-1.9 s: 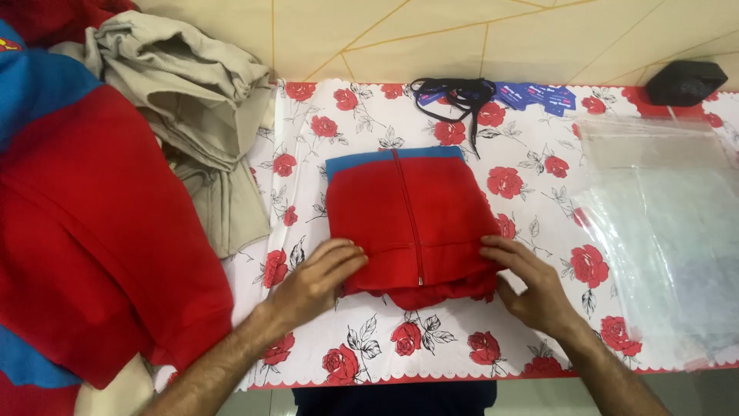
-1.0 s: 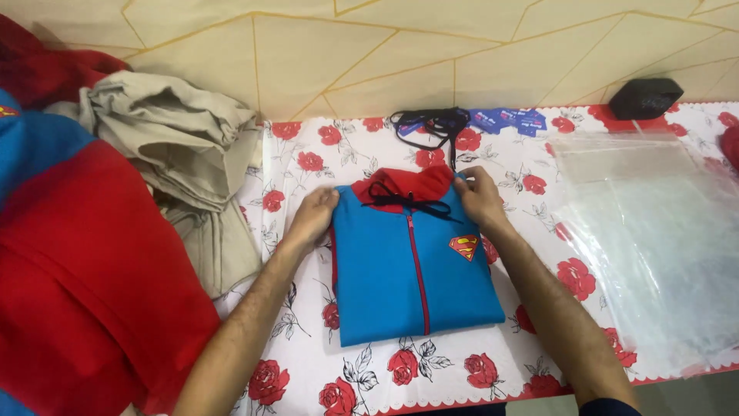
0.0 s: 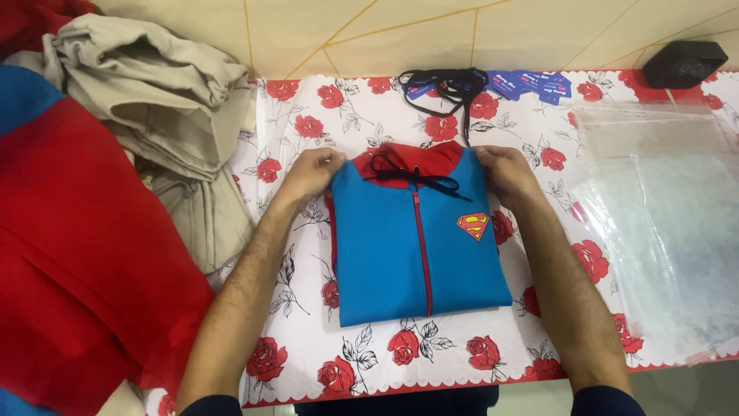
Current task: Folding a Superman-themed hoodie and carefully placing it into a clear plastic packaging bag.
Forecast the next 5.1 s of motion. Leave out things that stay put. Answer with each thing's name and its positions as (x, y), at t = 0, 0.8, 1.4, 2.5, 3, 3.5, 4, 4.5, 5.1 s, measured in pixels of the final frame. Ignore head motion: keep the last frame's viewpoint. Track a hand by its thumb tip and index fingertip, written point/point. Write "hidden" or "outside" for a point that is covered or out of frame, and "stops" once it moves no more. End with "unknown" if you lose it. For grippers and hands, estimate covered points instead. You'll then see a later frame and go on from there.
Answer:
left hand: (341, 157)/(346, 162) (331, 161)/(332, 156) (334, 185)/(322, 166) (393, 210)/(371, 170) (447, 261)/(435, 210) stops
right hand: (474, 151)/(467, 150) (466, 154)/(470, 143) (464, 174)/(473, 160) (435, 188)/(442, 163) (456, 155)/(456, 147) (441, 98)/(444, 101) (375, 84)/(375, 76) (395, 101)/(373, 91) (361, 97)/(336, 87)

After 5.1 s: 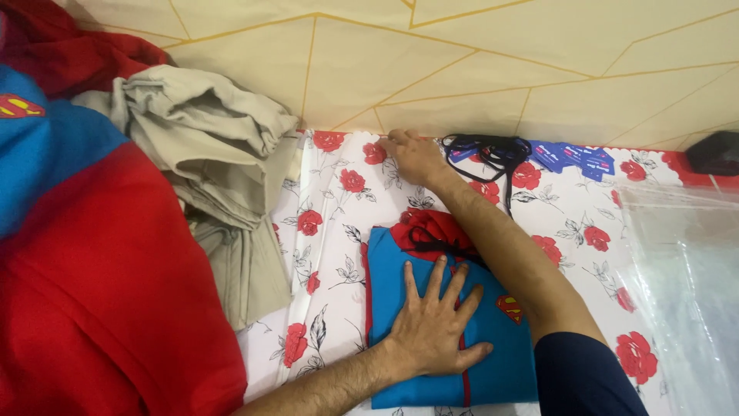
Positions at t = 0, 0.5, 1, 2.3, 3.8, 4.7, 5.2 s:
left hand: (490, 349)/(481, 288) (486, 347)/(477, 288) (447, 281)/(421, 237) (421, 265)/(425, 238) (451, 278)/(435, 241) (470, 289)/(456, 244) (468, 285)/(455, 244)
right hand: (404, 155)/(380, 143) (439, 187)/(435, 171) (464, 284)/(472, 247) (483, 278)/(491, 255) (473, 259)/(479, 236) (417, 138)/(416, 142) (418, 141)/(411, 137)

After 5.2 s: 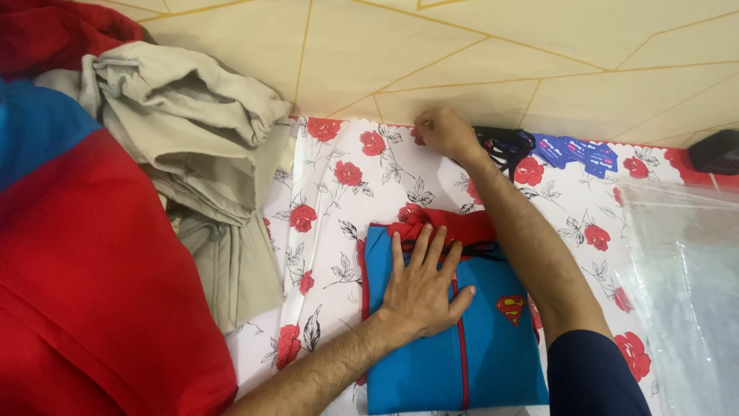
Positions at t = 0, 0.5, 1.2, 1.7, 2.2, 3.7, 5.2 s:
folded blue and red Superman hoodie: (453, 312) (453, 312) (453, 312) (453, 312) (453, 312) (453, 312) (441, 301)
left hand: (472, 289)/(458, 245) (462, 276)/(455, 232) (466, 341)/(445, 280) (455, 398)/(445, 331) (413, 387)/(395, 326) (456, 394)/(447, 326) outside/(474, 377)
right hand: (421, 132)/(413, 127) (490, 238)/(488, 212) (461, 318)/(465, 270) (465, 367)/(466, 313) (524, 341)/(541, 304) (466, 350)/(466, 302) (424, 243)/(413, 217)

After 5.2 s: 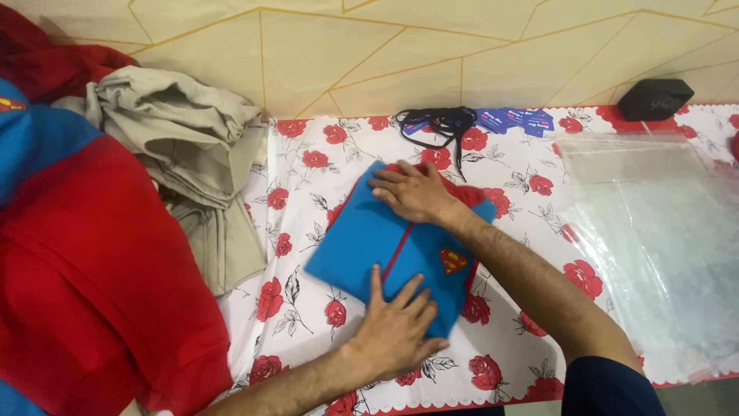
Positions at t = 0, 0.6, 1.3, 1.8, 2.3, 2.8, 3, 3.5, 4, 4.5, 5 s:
folded blue and red Superman hoodie: (400, 245) (396, 237) (401, 229) (400, 232) (400, 232) (403, 261) (404, 262) (406, 290) (413, 303) stops
clear plastic packaging bag: (656, 252) (656, 252) (656, 252) (656, 252) (656, 252) (656, 252) (656, 252) (692, 250) (615, 248) (497, 224) (418, 223)
left hand: (451, 346)/(436, 306) (365, 257)/(348, 228) (377, 189)/(362, 169) (391, 179)/(378, 162) (384, 236)/(370, 205) (393, 248)/(376, 216) (415, 229)/(410, 194) (421, 261)/(418, 227) (437, 257)/(426, 236) (388, 217)/(396, 183) (327, 191)/(337, 163)
right hand: (375, 194)/(369, 181) (444, 202)/(459, 213) (437, 193)/(445, 186) (399, 172)/(400, 156) (417, 220)/(415, 193) (434, 237)/(439, 205) (522, 214)/(533, 186) (586, 230)/(593, 225) (502, 202)/(503, 200) (412, 176)/(409, 170) (431, 115)/(432, 111)

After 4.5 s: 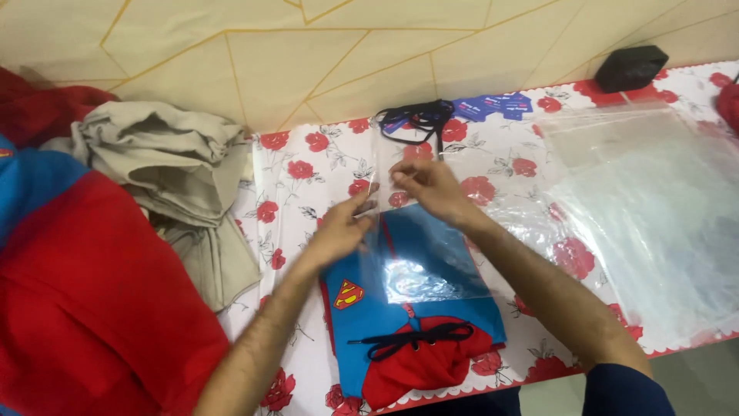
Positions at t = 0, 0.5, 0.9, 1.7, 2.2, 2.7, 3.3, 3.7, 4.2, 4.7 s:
clear plastic packaging bag: (473, 214) (395, 221) (363, 183) (357, 145) (349, 136) (342, 137) (340, 143) stops
left hand: (371, 219)/(376, 185) (307, 201)/(315, 172) (245, 125)/(234, 112) (343, 191)/(336, 166) (333, 180)/(327, 158) (335, 169)/(316, 148) (335, 214)/(322, 198) (348, 293)/(318, 250) (354, 295)/(350, 266) (391, 290)/(390, 257)
right hand: (391, 176)/(388, 170) (398, 115)/(399, 111) (414, 71)/(417, 81) (390, 125)/(395, 126) (371, 151)/(373, 134) (364, 160)/(366, 142) (428, 245)/(450, 209) (451, 257)/(469, 250) (454, 258)/(462, 227) (396, 328)/(407, 261)

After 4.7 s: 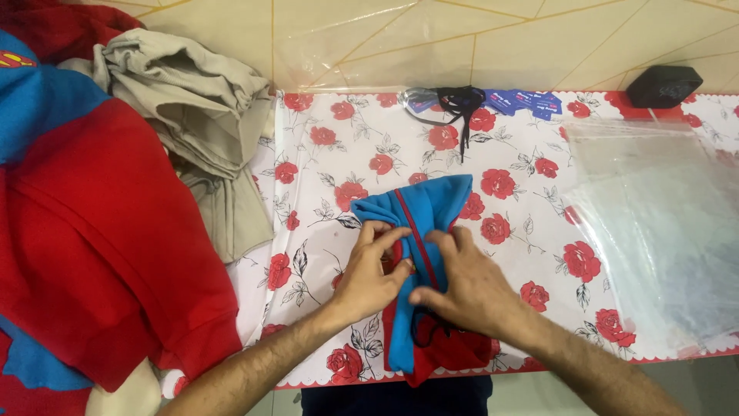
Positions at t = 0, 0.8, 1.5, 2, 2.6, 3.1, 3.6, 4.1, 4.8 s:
folded blue and red Superman hoodie: (425, 275) (463, 282) (446, 281) (446, 271) (468, 257) (455, 253) (442, 264) (443, 264) (435, 253)
clear plastic packaging bag: (372, 113) (373, 116) (375, 127) (390, 143) (380, 147) (377, 158) stops
left hand: (406, 264)/(409, 232) (367, 208)/(371, 182) (381, 178)/(370, 169) (380, 198)/(396, 193) (404, 216)/(416, 196) (410, 228)/(423, 212) (406, 259)/(425, 231) (407, 262)/(426, 232) (407, 252)/(422, 229)
right hand: (407, 300)/(426, 238) (477, 288)/(468, 272) (461, 295)/(448, 279) (468, 277)/(455, 264) (466, 261)/(455, 245) (434, 289)/(422, 263) (440, 273)/(443, 246) (425, 329)/(432, 245) (414, 284)/(424, 232)

